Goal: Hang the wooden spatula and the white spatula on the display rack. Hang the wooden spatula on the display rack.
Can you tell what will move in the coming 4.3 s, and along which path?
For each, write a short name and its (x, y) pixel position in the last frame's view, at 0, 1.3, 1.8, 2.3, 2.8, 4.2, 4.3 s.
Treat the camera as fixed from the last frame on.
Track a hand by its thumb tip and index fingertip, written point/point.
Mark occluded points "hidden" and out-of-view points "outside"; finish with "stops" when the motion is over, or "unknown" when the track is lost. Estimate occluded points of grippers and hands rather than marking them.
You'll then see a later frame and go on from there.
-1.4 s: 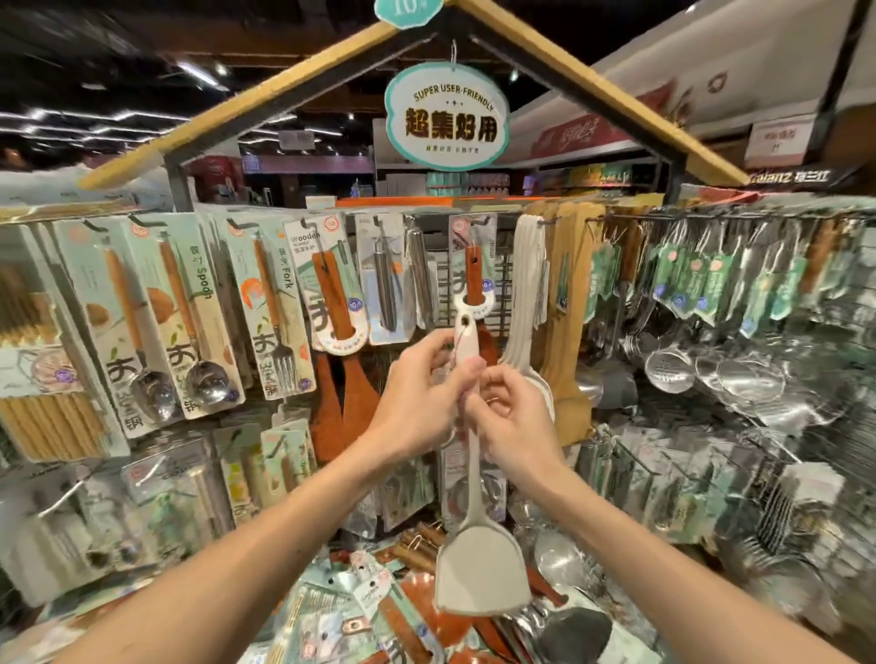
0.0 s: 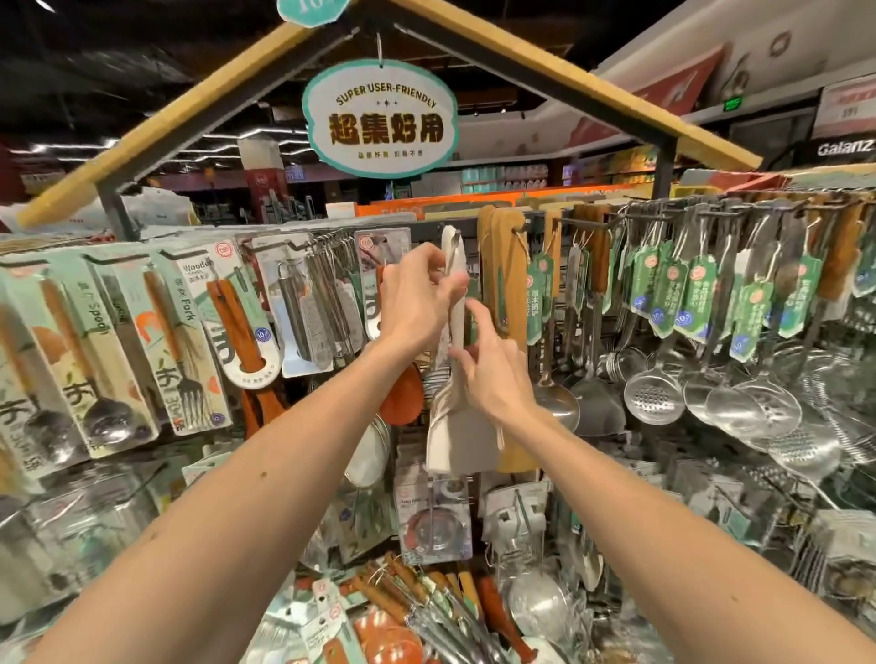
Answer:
white spatula: (458, 390) (451, 410) stops
wooden spatula with card label: (335, 650) outside outside outside outside outside outside
wide wooden rice spoon: hidden (371, 655) (371, 655) (363, 654) (309, 658) outside outside
left hand: (464, 270)/(449, 269) outside outside outside outside (309, 625)/(256, 576) (323, 623)/(284, 588)
right hand: (452, 346)/(467, 290) outside outside/(378, 662) outside/(383, 658) outside outside outside

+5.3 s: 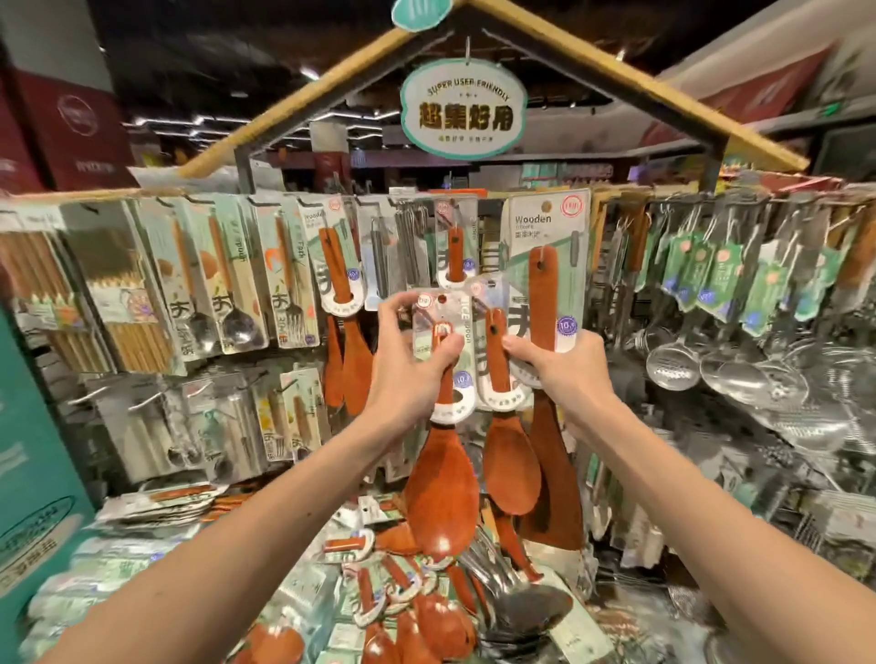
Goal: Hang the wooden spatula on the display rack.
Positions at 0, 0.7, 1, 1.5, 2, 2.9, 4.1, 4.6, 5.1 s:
wooden spatula with card label: (546, 390) (536, 327) (534, 322) (534, 322) (532, 307) (535, 314) (524, 336) (514, 327) (513, 331)
wide wooden rice spoon: (443, 431) (445, 314) (453, 299) (450, 307) (450, 311) (465, 282) hidden hidden hidden
wooden spoon with card label: (504, 404) (499, 346) (498, 341) (500, 340) (498, 327) (498, 335) (446, 289) (446, 295) (455, 275)
left hand: (461, 333)/(428, 295) (453, 225)/(448, 214) (462, 214)/(456, 200) (457, 212)/(454, 201) (454, 216)/(450, 197) (457, 253)/(460, 235) (453, 237)/(454, 201) (452, 244)/(450, 215) (454, 264)/(455, 220)
right hand: (503, 335)/(520, 341) (501, 281)/(511, 280) (501, 282)/(510, 279) (503, 279)/(511, 277) (504, 271)/(511, 264) (505, 280)/(514, 269) (494, 275)/(496, 285) (484, 269)/(486, 276) (490, 263)/(486, 280)

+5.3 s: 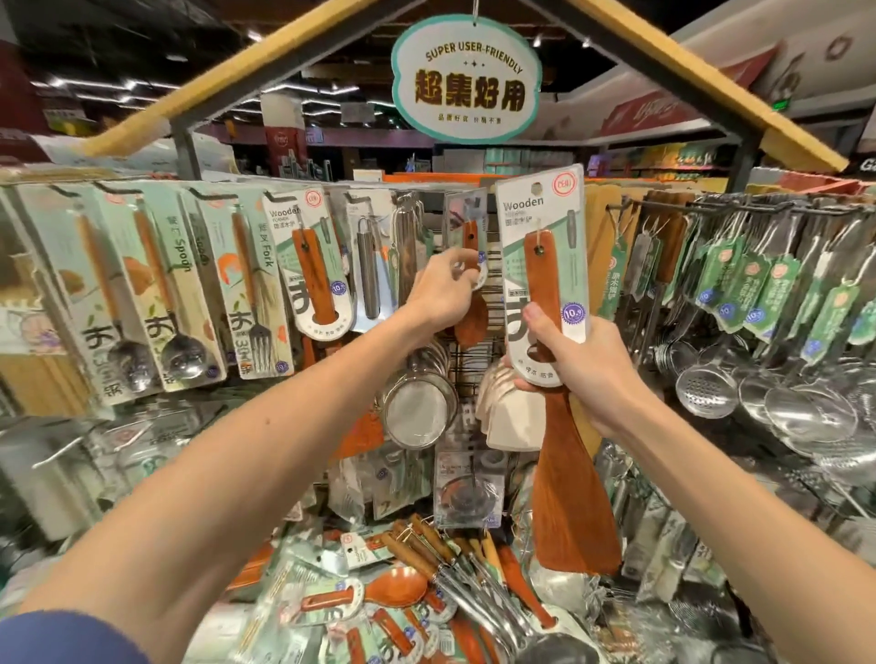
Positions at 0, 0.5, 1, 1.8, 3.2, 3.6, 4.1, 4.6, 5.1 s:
wooden spatula with card label: (556, 386) (358, 496) (341, 442) (319, 419) (366, 415) (355, 406) (328, 429) (360, 427) (276, 441)
wooden spatula with card label: (330, 335) (330, 335) (330, 335) (284, 344) (271, 336) (271, 336) (291, 340) (294, 341) (236, 353)
wooden spatula with card label: hidden (281, 358) (296, 342) (290, 355) (305, 336) (262, 332) (276, 386) (276, 386) (190, 384)
left hand: (471, 272)/(477, 260) (352, 372)/(370, 382) (353, 372)/(345, 364) (288, 381)/(279, 399) (351, 378)/(338, 388) (326, 380)/(317, 396) (317, 365)/(327, 370) (322, 365)/(315, 366) (268, 376)/(267, 381)
right hand: (524, 306)/(518, 322) (356, 425)/(358, 416) (354, 370)/(359, 362) (339, 356)/(343, 360) (375, 355)/(383, 355) (368, 349)/(374, 355) (321, 373)/(323, 380) (349, 364)/(346, 370) (286, 391)/(282, 401)

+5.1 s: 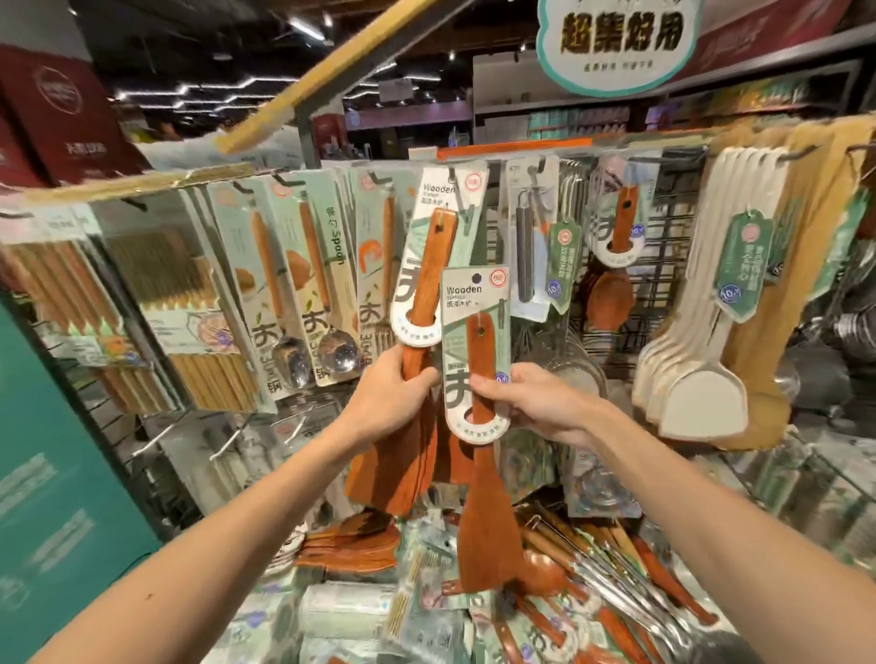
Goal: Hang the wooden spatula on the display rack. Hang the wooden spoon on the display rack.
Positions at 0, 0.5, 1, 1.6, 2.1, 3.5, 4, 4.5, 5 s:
wooden spatula with card label: (483, 438) (561, 433) (535, 375) (478, 371) (462, 339) (451, 433) stops
wooden spatula with card label: (415, 345) (438, 341) (452, 331) (435, 381) (435, 381) hidden hidden hidden hidden
wooden spatula with card label: (427, 383) (453, 364) (464, 345) hidden hidden hidden hidden hidden hidden
wooden spoon with card label: hidden hidden hidden hidden hidden outside outside outside (498, 660)
left hand: (437, 367)/(431, 372) (454, 361)/(446, 369) (477, 333)/(449, 319) (435, 253)/(414, 212) (432, 265)/(418, 229) (447, 481)/(422, 510) (494, 657)/outside (525, 622)/(482, 639) (480, 602)/(463, 610)
right hand: (465, 383)/(458, 394) (546, 367)/(533, 382) (521, 298)/(512, 289) (451, 290)/(446, 280) (442, 289)/(448, 285) (490, 530)/(517, 550) (554, 661)/(561, 639) (532, 605)/(513, 560) (509, 622)/(530, 580)

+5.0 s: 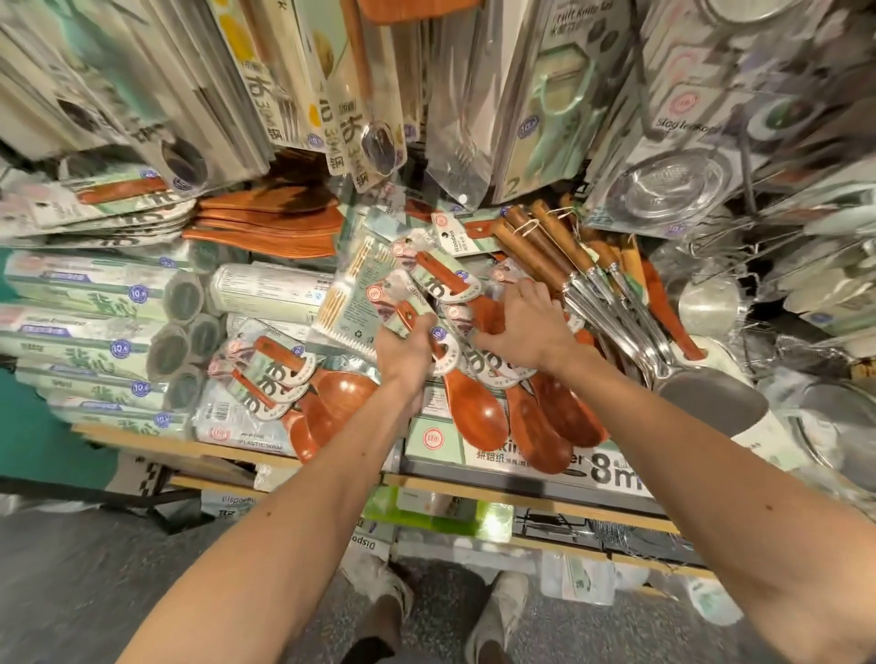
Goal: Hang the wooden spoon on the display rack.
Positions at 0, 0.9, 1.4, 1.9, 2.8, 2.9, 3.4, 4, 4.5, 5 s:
wooden spoon with card label: (448, 372) (370, 409) (335, 454) (315, 489) hidden hidden hidden hidden hidden hidden
wooden spoon with card label: (468, 294) (420, 374) (380, 418) (366, 462) hidden hidden hidden hidden hidden hidden
wooden spoon with card label: (513, 387) (513, 387) (506, 374) (491, 431) outside hidden hidden hidden hidden hidden
wide wooden rice spoon: (543, 376) (543, 376) (527, 377) (506, 427) hidden hidden hidden hidden hidden hidden
left hand: (437, 312)/(416, 315) (408, 344)/(398, 332) (376, 385)/(364, 380) (371, 406)/(358, 393) outside unknown
right hand: (469, 335)/(505, 295) (426, 414)/(452, 403) (470, 367)/(505, 332) (480, 381)/(486, 381) unknown

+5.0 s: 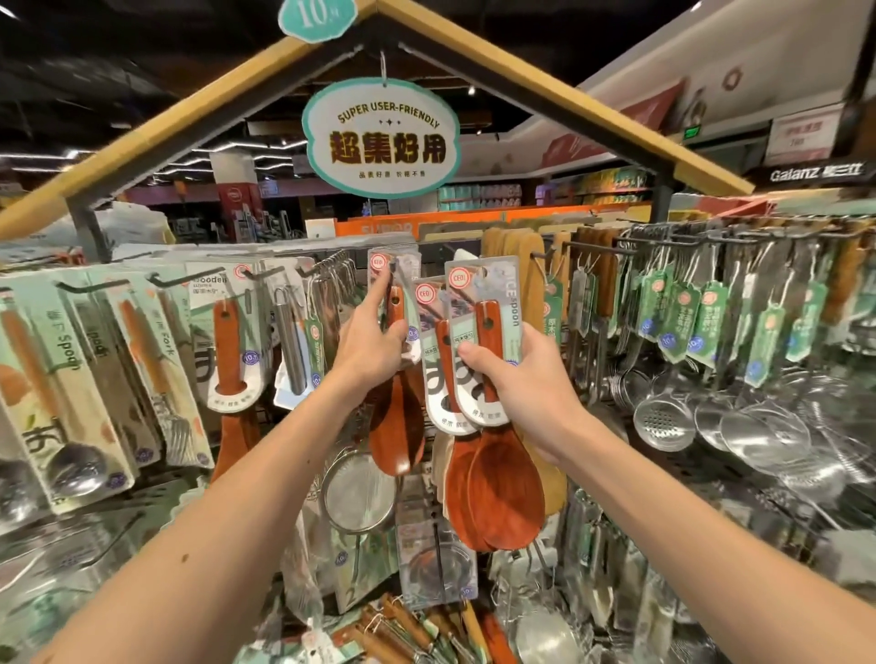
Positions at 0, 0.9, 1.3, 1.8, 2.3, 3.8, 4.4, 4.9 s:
wooden spoon with card label: (397, 370) (407, 338) (407, 338) (407, 338) (407, 338) hidden hidden hidden
wooden spoon with card label: (456, 427) (425, 537) (373, 552) (370, 419) (374, 380) (392, 399) stops
wide wooden rice spoon: (495, 415) (512, 536) (535, 537) (506, 482) (513, 466) (400, 417) (403, 374) (398, 374)
left hand: (404, 318)/(390, 262) (404, 451)/(403, 453) (403, 420)/(403, 394) (391, 317)/(378, 282) (397, 313)/(379, 282) (402, 286)/(390, 287) (407, 315)/(405, 277) (390, 334)/(401, 283)
right hand: (462, 344)/(463, 331) (468, 443)/(462, 430) (487, 417)/(487, 412) (462, 353)/(462, 332) (470, 349)/(472, 354) (388, 375)/(398, 336) (399, 368)/(408, 319) (411, 393)/(407, 357)

